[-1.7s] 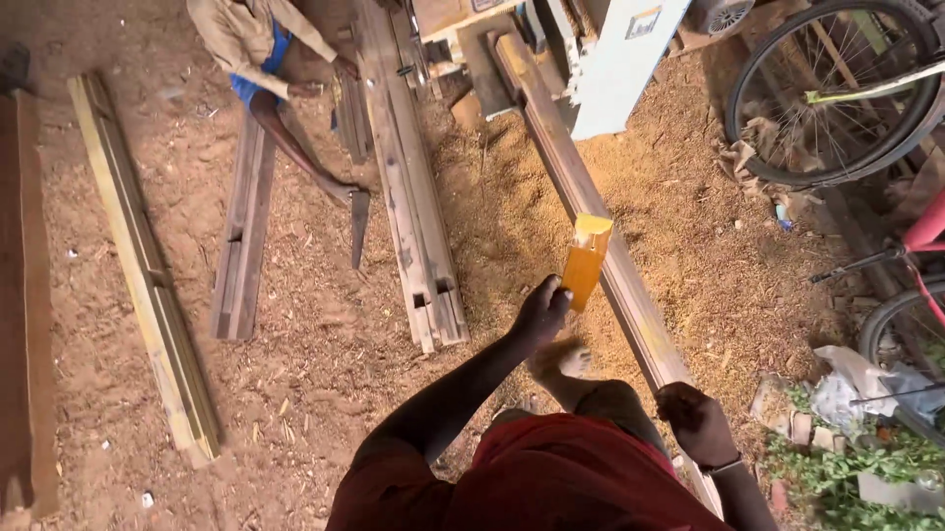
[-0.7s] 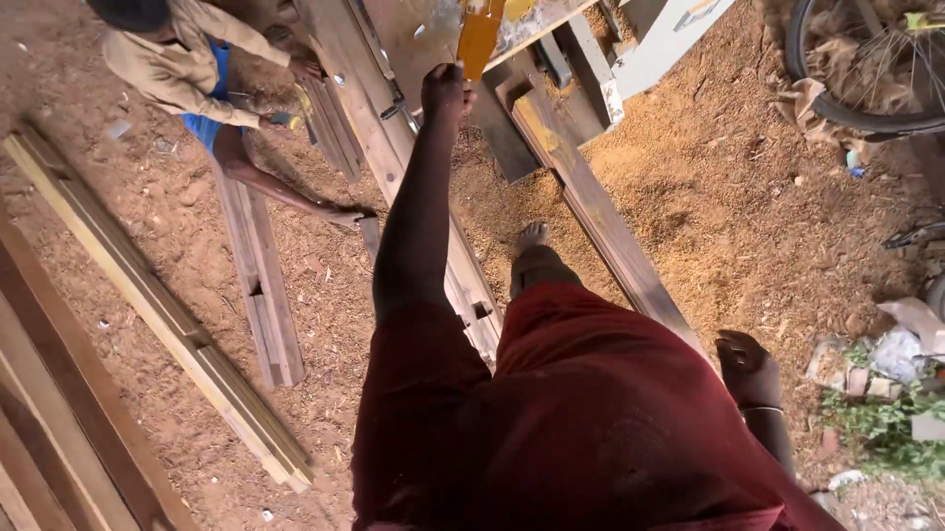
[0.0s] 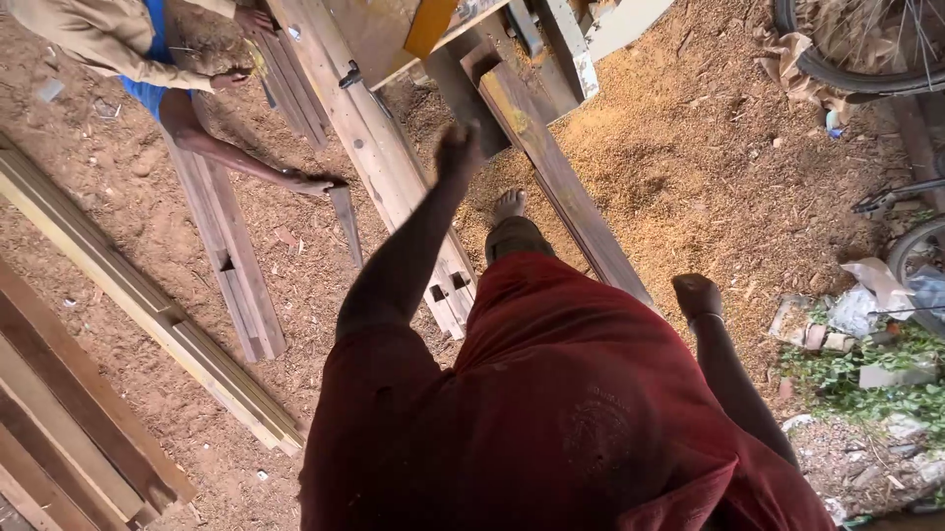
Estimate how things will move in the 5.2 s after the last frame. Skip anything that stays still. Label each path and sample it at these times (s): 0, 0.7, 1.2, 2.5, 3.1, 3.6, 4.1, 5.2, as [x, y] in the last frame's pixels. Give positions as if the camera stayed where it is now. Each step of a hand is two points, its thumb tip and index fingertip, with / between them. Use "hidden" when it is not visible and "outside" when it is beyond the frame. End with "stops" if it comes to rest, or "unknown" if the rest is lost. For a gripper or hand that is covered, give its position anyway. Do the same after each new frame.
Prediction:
long dark wooden plank with mortise hole: [608, 258] [610, 319] [617, 345] [600, 330] [628, 353] [647, 396] [672, 450] [700, 449]
left hand: [487, 126]/[468, 125] [562, 132]/[557, 153] [506, 122]/[540, 139] [512, 105]/[532, 123] [535, 205]/[547, 208] [574, 281]/[580, 284] [623, 338]/[620, 331] [779, 366]/[761, 356]
right hand: [672, 273]/[674, 282] [649, 284]/[630, 298] [625, 276]/[625, 283] [611, 287]/[627, 294] [644, 340]/[657, 344] [707, 462]/[724, 471] [775, 522]/[779, 528] [797, 490]/[780, 497]

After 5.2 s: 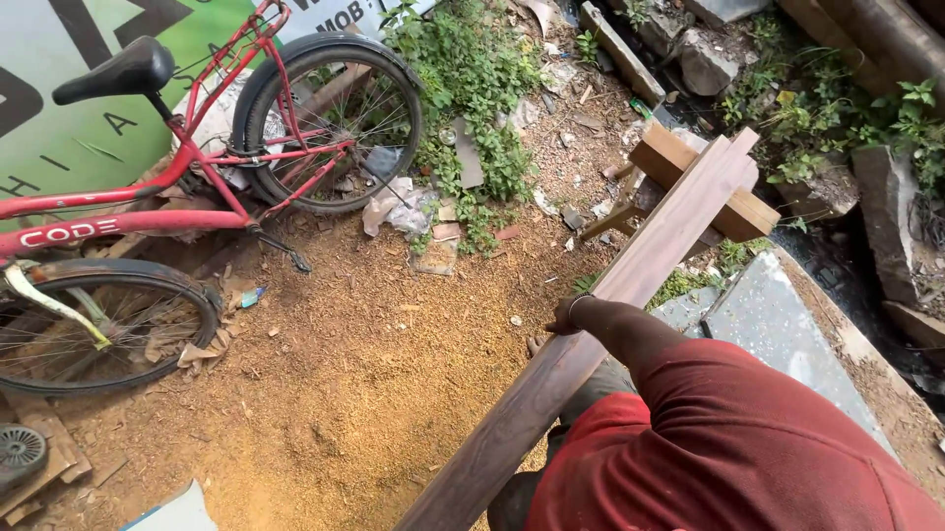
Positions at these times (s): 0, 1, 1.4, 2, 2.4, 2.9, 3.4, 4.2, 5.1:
long dark wooden plank with mortise hole: [549, 381] [438, 497] outside outside stops
left hand: [354, 477]/[373, 450] outside/[427, 530] outside outside outside outside outside outside outside
right hand: [541, 328]/[563, 323] [456, 448]/[454, 413] [426, 497]/[429, 452] outside/[368, 528] outside outside outside outside outside

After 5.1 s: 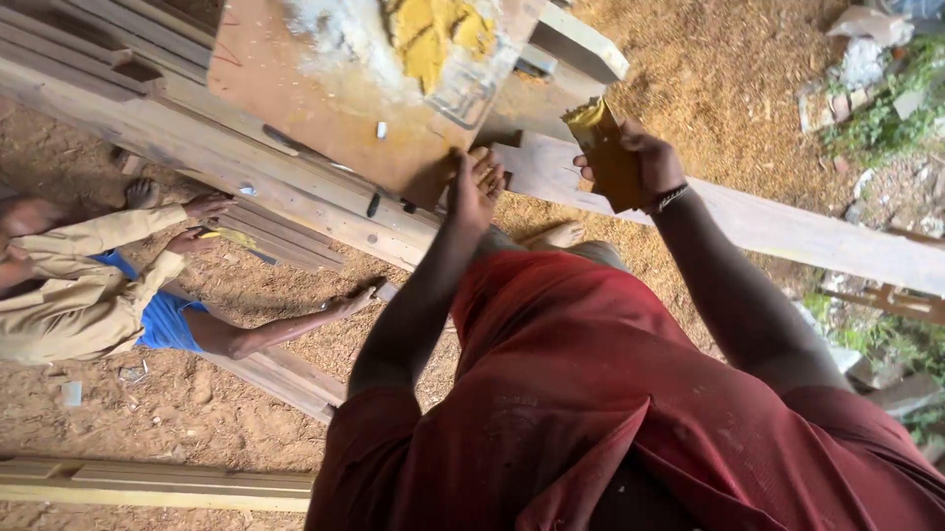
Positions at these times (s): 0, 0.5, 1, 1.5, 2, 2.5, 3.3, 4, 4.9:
orange putty scraper: [605, 152] [700, 257] [765, 306] [664, 247] [640, 198] [633, 193] [669, 216] [711, 217] [725, 228]
left hand: [459, 153]/[484, 151] [582, 217]/[579, 159] [688, 270]/[731, 253] [579, 179]/[598, 134] [599, 188]/[625, 156] [594, 185]/[623, 154] [593, 201]/[619, 156] [605, 200]/[630, 145] [595, 184]/[625, 151]
right hand: [625, 141]/[596, 118] [720, 252]/[699, 237] [794, 301]/[766, 279] [687, 236]/[659, 223] [627, 217]/[629, 198] [629, 210]/[617, 209] [662, 224]/[655, 212] [709, 225]/[696, 213] [732, 215]/[726, 236]

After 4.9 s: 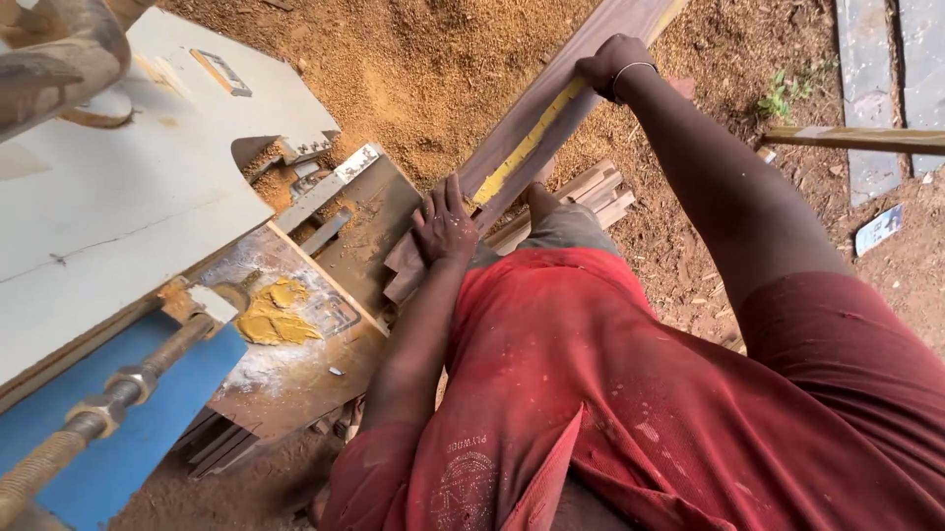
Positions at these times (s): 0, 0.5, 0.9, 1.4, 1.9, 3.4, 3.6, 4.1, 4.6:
orange putty scraper: [591, 84] [526, 156] [482, 208] [547, 217] [525, 198] [552, 156] [562, 151] [540, 162] [484, 208]
left hand: [466, 211]/[449, 171] [465, 213]/[451, 172] [453, 202]/[437, 173] [439, 207]/[430, 181] [456, 201]/[445, 176] [459, 194]/[452, 175] [461, 198]/[453, 178] [458, 199]/[451, 178] [443, 198]/[436, 175]
right hand: [582, 68]/[603, 82] [515, 144]/[531, 157] [471, 200]/[498, 204] [555, 194]/[527, 198] [535, 201]/[525, 180] [555, 172]/[549, 161] [564, 171]/[558, 157] [533, 149]/[543, 165] [482, 201]/[504, 210]

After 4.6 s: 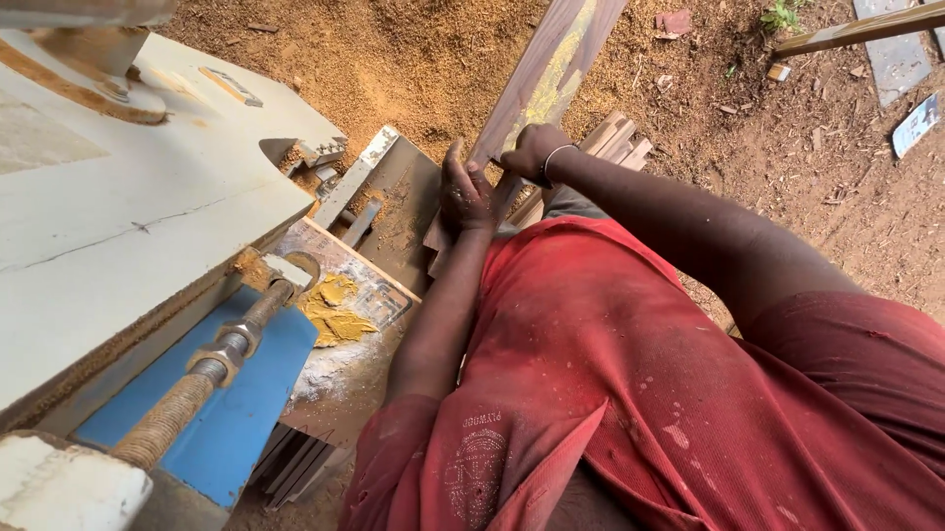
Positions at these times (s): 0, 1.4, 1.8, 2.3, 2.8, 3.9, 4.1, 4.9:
orange putty scraper: [509, 167] [578, 72] [590, 40] [544, 108] [562, 128] [519, 99] [526, 88] [575, 45]
left hand: [469, 161]/[457, 140] [482, 151]/[462, 133] stops
right hand: [506, 159]/[529, 166] [586, 81]/[572, 80] [582, 46]/[597, 43] [538, 98]/[555, 105] [561, 110]/[539, 118] [538, 114]/[521, 103] [544, 106]/[537, 103] [574, 64]/[574, 64]

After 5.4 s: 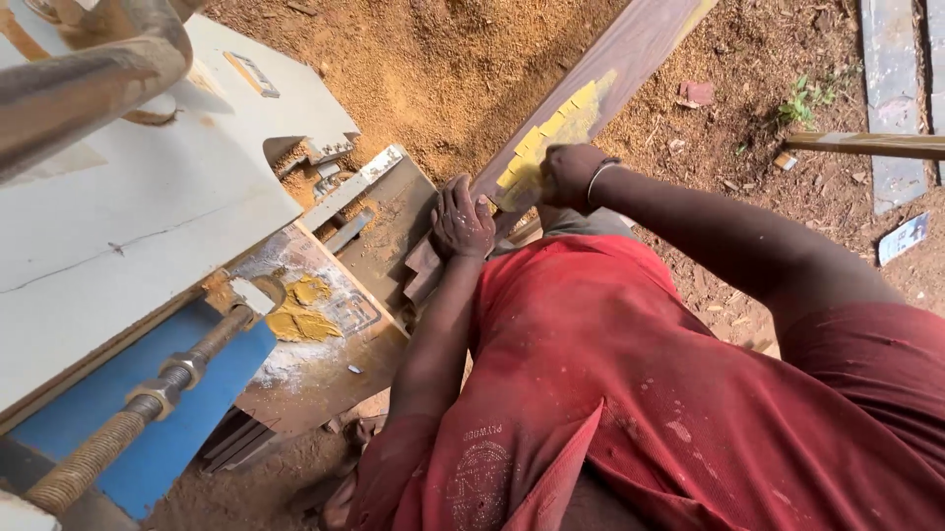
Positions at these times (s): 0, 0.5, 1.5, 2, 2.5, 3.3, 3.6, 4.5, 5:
orange putty scraper: [545, 177] [585, 104] [529, 207] [535, 175] [529, 162] [534, 151] [549, 161] [537, 178] [556, 157]
left hand: [481, 189]/[462, 168] [479, 188]/[462, 166] [463, 210]/[446, 179] [486, 207]/[463, 173] [489, 203]/[465, 173] [487, 204]/[465, 173] [488, 199]/[466, 170] [489, 201]/[471, 174] [489, 201]/[472, 177]
right hand: [543, 191]/[553, 184] [569, 84]/[589, 101] [519, 180]/[507, 200] [547, 199]/[532, 170] [523, 164]/[544, 167] [548, 170]/[530, 154] [546, 178]/[558, 169] [551, 207]/[538, 173] [545, 167]/[558, 162]

